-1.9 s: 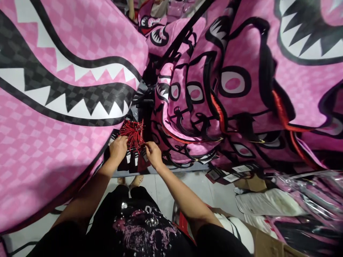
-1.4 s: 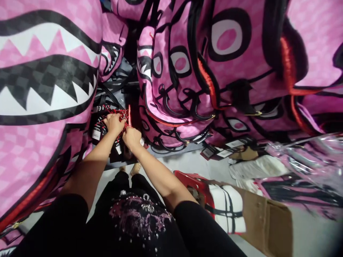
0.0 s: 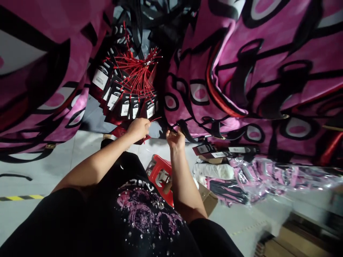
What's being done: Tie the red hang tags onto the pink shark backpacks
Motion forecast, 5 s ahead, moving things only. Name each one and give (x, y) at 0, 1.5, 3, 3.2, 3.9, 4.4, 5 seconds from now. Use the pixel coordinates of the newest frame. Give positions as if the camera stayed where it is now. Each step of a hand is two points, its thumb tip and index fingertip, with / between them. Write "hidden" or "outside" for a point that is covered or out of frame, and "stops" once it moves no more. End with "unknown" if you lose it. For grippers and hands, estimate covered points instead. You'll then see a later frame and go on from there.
hang tag with red string: (122, 133) (156, 139) (150, 138) (150, 138) (162, 139) stops
left hand: (151, 124)/(152, 129) (165, 131)/(174, 122) (172, 126)/(171, 127) (172, 127)/(170, 126) (171, 128)/(171, 128) (172, 131)/(172, 131) (173, 131)/(172, 131)
right hand: (176, 125)/(175, 129) (194, 121)/(188, 124) (178, 128)/(174, 130) (177, 128)/(173, 130) (178, 126)/(176, 128) (182, 129)/(180, 130) (179, 127)/(179, 128)

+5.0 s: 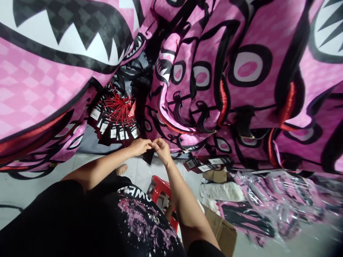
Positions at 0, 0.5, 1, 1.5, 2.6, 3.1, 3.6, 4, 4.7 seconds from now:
hang tag with red string: hidden hidden hidden (135, 131) (130, 128) (138, 139) (147, 150) (152, 144) (158, 144)
left hand: (150, 147)/(150, 148) (149, 147)/(149, 147) (149, 145)/(149, 146) (136, 125)/(137, 125) (130, 122)/(130, 124) (154, 134)/(157, 135) (158, 148)/(169, 138) (159, 133)/(161, 134) (164, 139)/(165, 141)
right hand: (152, 143)/(154, 145) (150, 142)/(152, 144) (151, 142)/(152, 143) (150, 142)/(150, 139) (155, 126)/(157, 121) (174, 148)/(175, 140) (181, 143)/(180, 143) (171, 139)/(169, 139) (172, 140)/(167, 141)

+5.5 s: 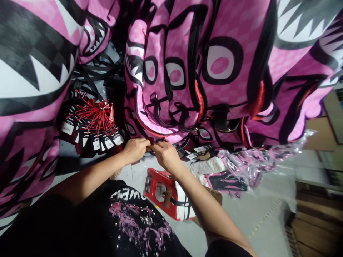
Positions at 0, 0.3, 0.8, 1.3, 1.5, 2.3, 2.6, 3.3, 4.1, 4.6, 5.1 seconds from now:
hang tag with red string: (144, 153) (145, 154) (146, 155) (148, 156) (149, 156) (150, 156) (148, 156) hidden hidden hidden hidden
left hand: (145, 146)/(149, 148) (144, 147)/(148, 149) (143, 148)/(146, 150) (146, 149)/(148, 152) (149, 149)/(151, 150) (153, 152)/(152, 153) (151, 152)/(152, 153) (152, 153)/(152, 152) (152, 149)/(151, 151) (100, 107)/(98, 99) (104, 107)/(105, 102)
right hand: (155, 148)/(153, 152) (153, 149)/(151, 152) (152, 149)/(152, 153) (154, 149)/(152, 147) (155, 149)/(154, 148) (157, 149)/(156, 149) (157, 150)/(156, 150) (155, 149)/(155, 149) (154, 146)/(155, 147) (120, 136)/(117, 135) unknown

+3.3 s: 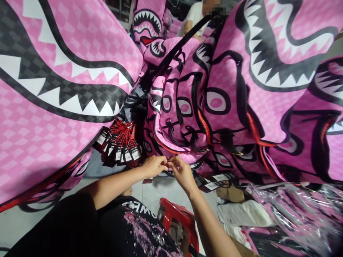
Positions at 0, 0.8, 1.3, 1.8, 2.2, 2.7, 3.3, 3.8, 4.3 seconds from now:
hang tag with red string: hidden hidden hidden hidden (123, 148) (135, 152) (134, 149) (147, 132) (151, 138)
left hand: (166, 166)/(166, 166) (166, 163)/(165, 165) (129, 125)/(129, 119) (131, 125)/(132, 122) (131, 123)/(130, 117) (152, 128)/(154, 126) (157, 121)/(161, 122) (157, 124)/(162, 121) (160, 121)/(161, 122)
right hand: (169, 162)/(169, 163) (168, 159)/(169, 161) (141, 148)/(138, 147) unknown

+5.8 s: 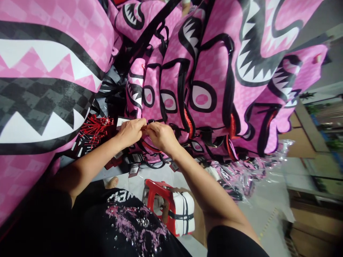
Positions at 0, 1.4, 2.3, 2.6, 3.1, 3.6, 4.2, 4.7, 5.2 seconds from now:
hang tag with red string: (121, 124) (120, 129) (128, 121) (124, 129) (123, 130) (123, 129) (117, 130) (126, 129) (126, 129)
left hand: (139, 129)/(144, 128) (145, 130)/(147, 132) (146, 132)/(148, 134) (147, 133)/(148, 134) (146, 131)/(147, 131) (147, 131)/(148, 133) (135, 127)/(136, 126) unknown
right hand: (148, 129)/(147, 133) (150, 129)/(151, 127) (151, 128)/(151, 127) (151, 128)/(151, 127) (150, 128)/(152, 126) (150, 128)/(153, 125) (149, 129)/(151, 122) (98, 127)/(96, 125) (141, 135)/(142, 125)

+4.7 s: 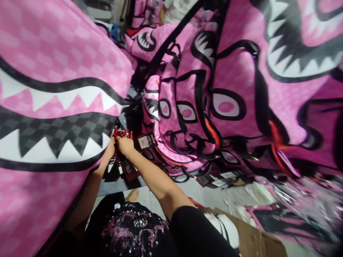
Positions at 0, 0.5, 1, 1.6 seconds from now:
hang tag with red string: hidden (120, 179) (140, 179) (141, 176)
right hand: (119, 141)/(117, 139) (160, 149)/(159, 139) (200, 150)/(197, 142) (218, 152)/(213, 154)

